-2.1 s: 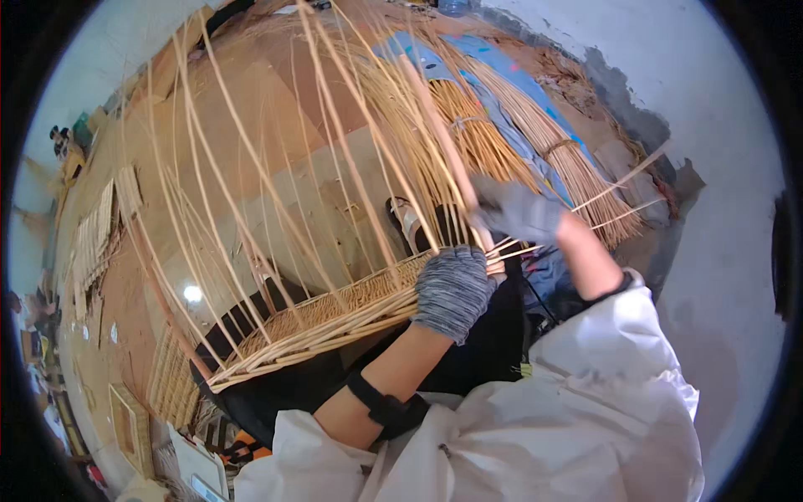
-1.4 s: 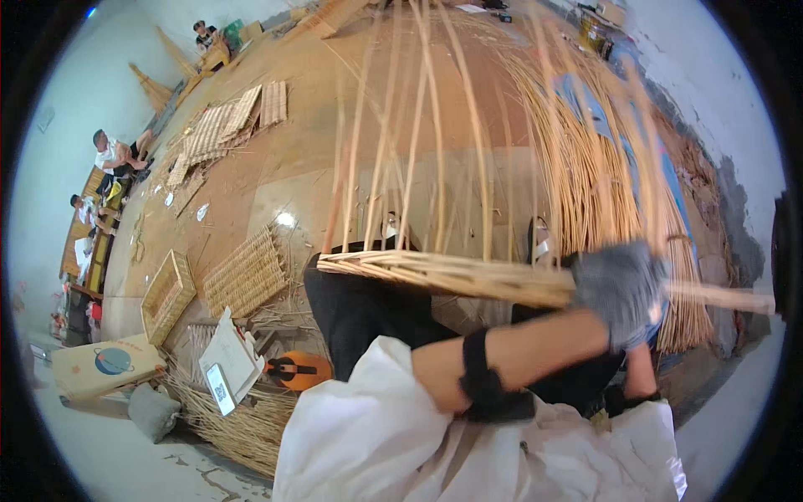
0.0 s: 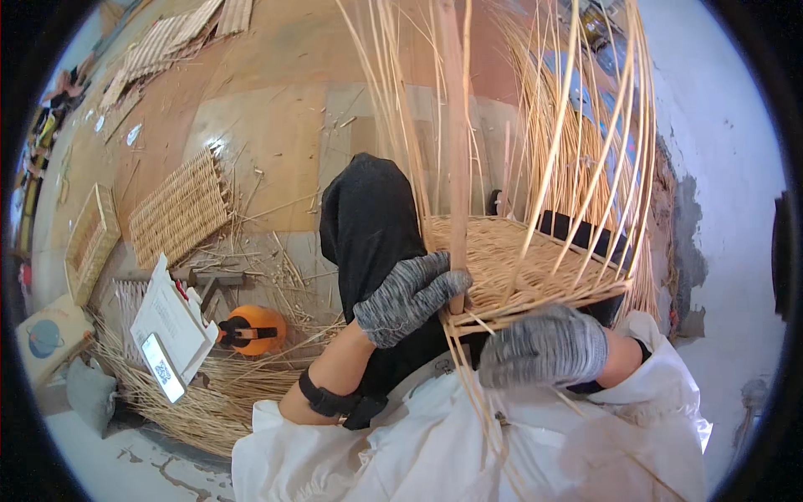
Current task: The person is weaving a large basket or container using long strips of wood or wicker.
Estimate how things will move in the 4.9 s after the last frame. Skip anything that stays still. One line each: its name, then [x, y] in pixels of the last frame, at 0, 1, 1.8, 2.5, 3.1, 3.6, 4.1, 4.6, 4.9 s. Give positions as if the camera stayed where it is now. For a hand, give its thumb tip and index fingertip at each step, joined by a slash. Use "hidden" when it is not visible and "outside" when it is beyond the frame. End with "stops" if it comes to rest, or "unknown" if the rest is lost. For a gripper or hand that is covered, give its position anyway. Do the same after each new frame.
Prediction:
unfinished wicker basket: [521, 264] [524, 262] [538, 262] [535, 252] [528, 264] [538, 256] [531, 255] [530, 262] [532, 263]
left hand: [463, 281]/[465, 282] [473, 308]/[464, 286] [471, 271]/[467, 272] [466, 279]/[460, 273] [475, 315]/[469, 296] [475, 293]/[469, 281] [463, 294]/[459, 281] [464, 297]/[460, 280] [447, 338]/[464, 288]
right hand: [509, 386]/[482, 374] [553, 336]/[537, 320] [650, 333]/[630, 325] [535, 361]/[490, 348] [558, 248]/[563, 202] [635, 320]/[621, 314] [502, 281]/[518, 273] [504, 326]/[505, 304] [496, 337]/[506, 305]

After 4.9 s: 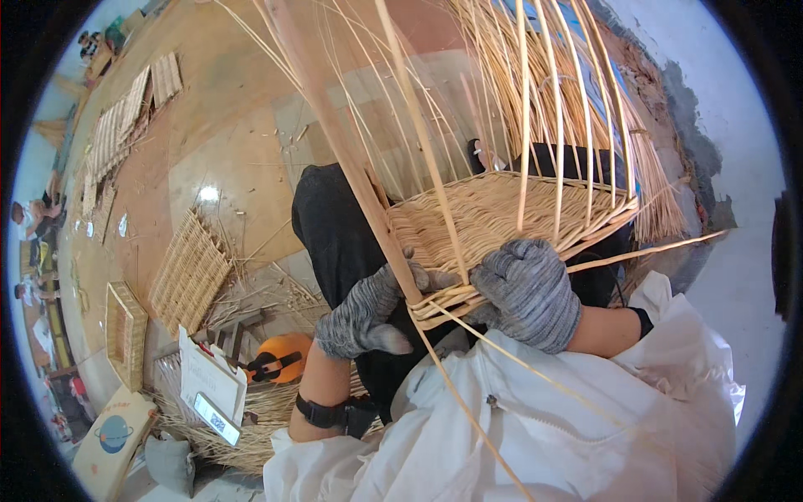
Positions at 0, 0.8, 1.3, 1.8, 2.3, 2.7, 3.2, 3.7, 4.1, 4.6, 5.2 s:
unfinished wicker basket: [496, 228] [492, 226] [508, 223] [485, 202] [503, 197] [506, 199] [514, 200] [489, 197] [470, 199] [486, 205] [512, 203]
left hand: [418, 340]/[426, 281] [447, 287]/[419, 291] [437, 291]/[415, 292] [336, 255]/[365, 260] [363, 270]/[359, 248] [442, 208]/[434, 220] [467, 251]/[452, 240] [474, 252]/[456, 244] [474, 244]/[455, 238] [455, 243]/[440, 240] [489, 208]/[463, 219]
right hand: [481, 317]/[483, 281] [499, 181]/[502, 111] [515, 293]/[496, 255] [443, 283]/[417, 260] [442, 264]/[422, 245] [444, 277]/[449, 264] [636, 177]/[637, 167] [708, 166]/[709, 121] [462, 63]/[450, 20] [666, 116]/[650, 102] [666, 211]/[650, 213]

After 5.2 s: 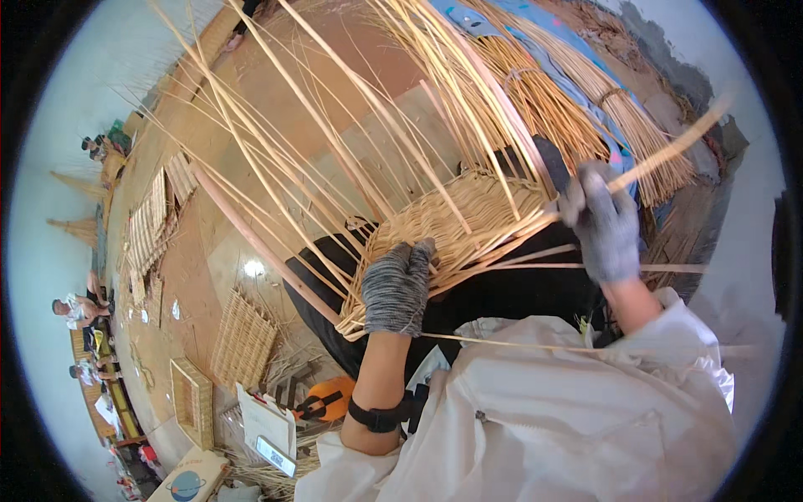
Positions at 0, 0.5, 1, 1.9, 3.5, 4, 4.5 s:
unfinished wicker basket: [452, 232] [451, 231] [430, 229] [423, 234] hidden hidden [440, 223]
long pale wicker strip: hidden hidden hidden hidden [590, 153] [584, 146] [616, 164]
left hand: [428, 246]/[416, 259] [410, 299]/[373, 268] [395, 291]/[387, 268] [322, 220]/[308, 224] unknown
right hand: [591, 184]/[577, 194] [447, 298]/[435, 252] [423, 269]/[436, 246] [412, 227]/[420, 226] [616, 245]/[615, 244] [630, 190]/[632, 193] [636, 225]/[631, 223]

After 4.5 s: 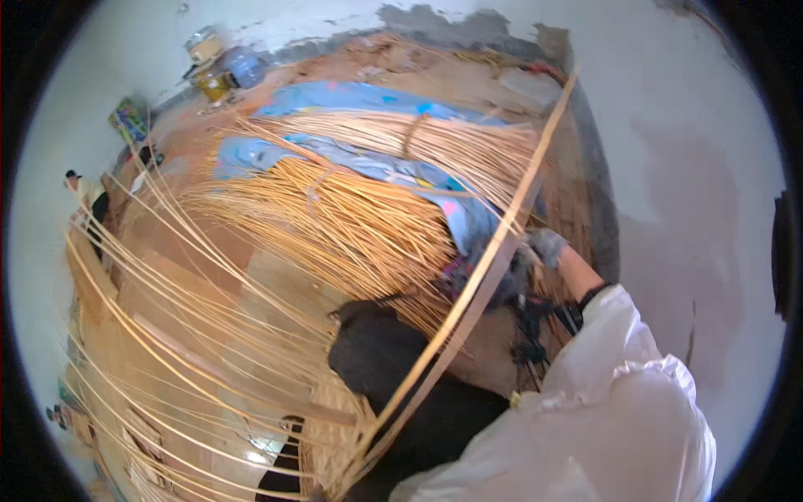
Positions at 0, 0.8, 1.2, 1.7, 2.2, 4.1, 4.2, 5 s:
unfinished wicker basket: [329, 420] [327, 458] [327, 458] [327, 458] [327, 458] [327, 458] [327, 458] [324, 466]
long pale wicker strip: [458, 195] [458, 290] outside [512, 349] [445, 387] outside outside [363, 448]
long pale wicker strip: hidden [478, 323] hidden [505, 421] [431, 464] outside stops
left hand: [341, 499]/[313, 501] [455, 450]/[443, 443] outside outside outside/[399, 496] outside outside [374, 482]/[325, 476]
right hand: [519, 237]/[513, 236] [458, 415]/[446, 405] [752, 229]/[744, 222] [540, 318]/[531, 310] [421, 455]/[420, 452] outside outside [360, 457]/[374, 444]

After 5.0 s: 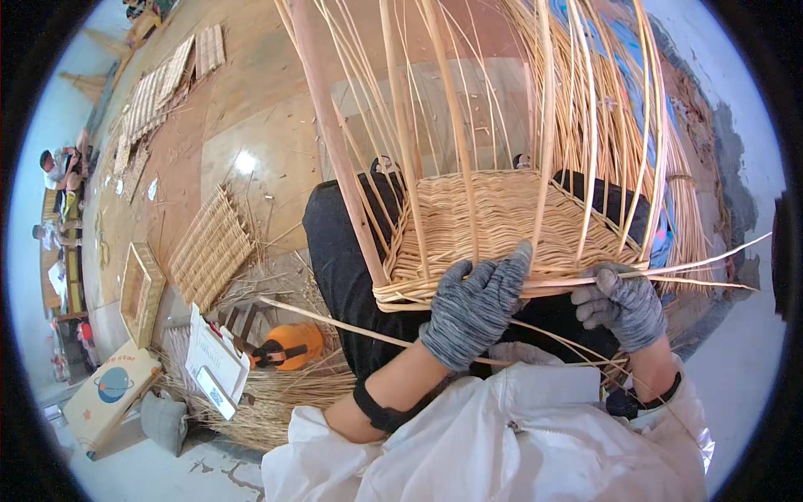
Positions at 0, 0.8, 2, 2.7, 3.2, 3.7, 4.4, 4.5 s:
unfinished wicker basket: [502, 232] [517, 231] [529, 227] [511, 229] stops
long pale wicker strip: [640, 272] [534, 80] [703, 314] [693, 253] [679, 244] stops
long pale wicker strip: [401, 343] [401, 343] [401, 343] [401, 343] [653, 342] [702, 376] [681, 317] [678, 315]
left hand: [518, 299]/[516, 242] [519, 262]/[501, 250] [560, 232]/[534, 223] [527, 269]/[547, 238] [500, 362]/[501, 349] [563, 380]/[577, 367] [539, 365]/[575, 346] [539, 365]/[575, 347]
right hand: [612, 273]/[596, 276] [555, 101]/[548, 77] [696, 335]/[682, 332] [583, 276]/[581, 255] [652, 330]/[655, 324] [700, 377]/[689, 364] [672, 321]/[653, 313] [670, 319]/[651, 312]

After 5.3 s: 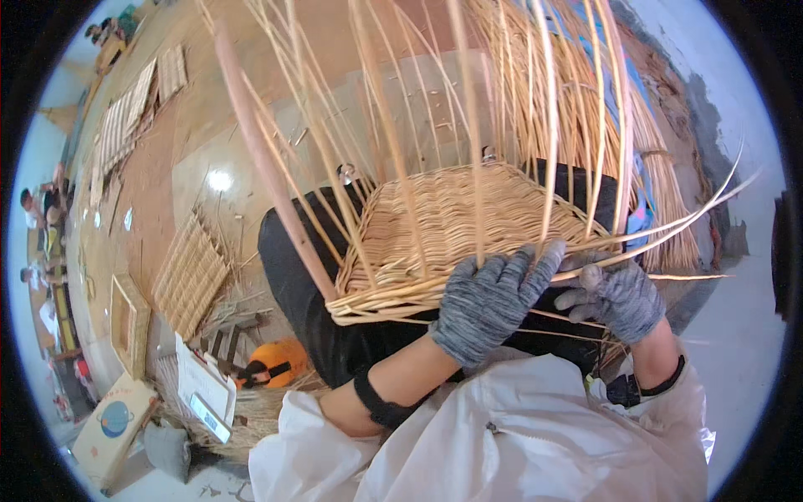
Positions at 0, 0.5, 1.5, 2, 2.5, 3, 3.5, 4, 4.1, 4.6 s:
unfinished wicker basket: [464, 232] [473, 226] [504, 241] [467, 225] [468, 225] [468, 230] [480, 232] [480, 235] [485, 236] [490, 181]
long pale wicker strip: [652, 231] [662, 173] [673, 242] [722, 275] [722, 275] [722, 275] [726, 251] [722, 263] [722, 264] hidden
long pale wicker strip: [640, 250] [715, 219] [691, 259] [720, 296] [700, 255] [700, 255] [713, 256] [718, 263] [720, 265] [760, 213]
left hand: [517, 290]/[541, 248] [514, 278]/[540, 241] [576, 243]/[550, 204] [549, 194]/[520, 208] [538, 271]/[549, 223] [545, 269]/[555, 206] [544, 268]/[570, 222] [554, 291]/[561, 238] [492, 295]/[447, 225] [311, 163]/[319, 180]
right hand: [596, 257]/[583, 254] [643, 179]/[649, 178] [655, 240]/[642, 231] [690, 289]/[672, 272] [660, 263]/[649, 258] [577, 114]/[564, 54] [586, 278]/[582, 219] [582, 276]/[586, 244] [582, 283]/[585, 244] [631, 213]/[633, 168]

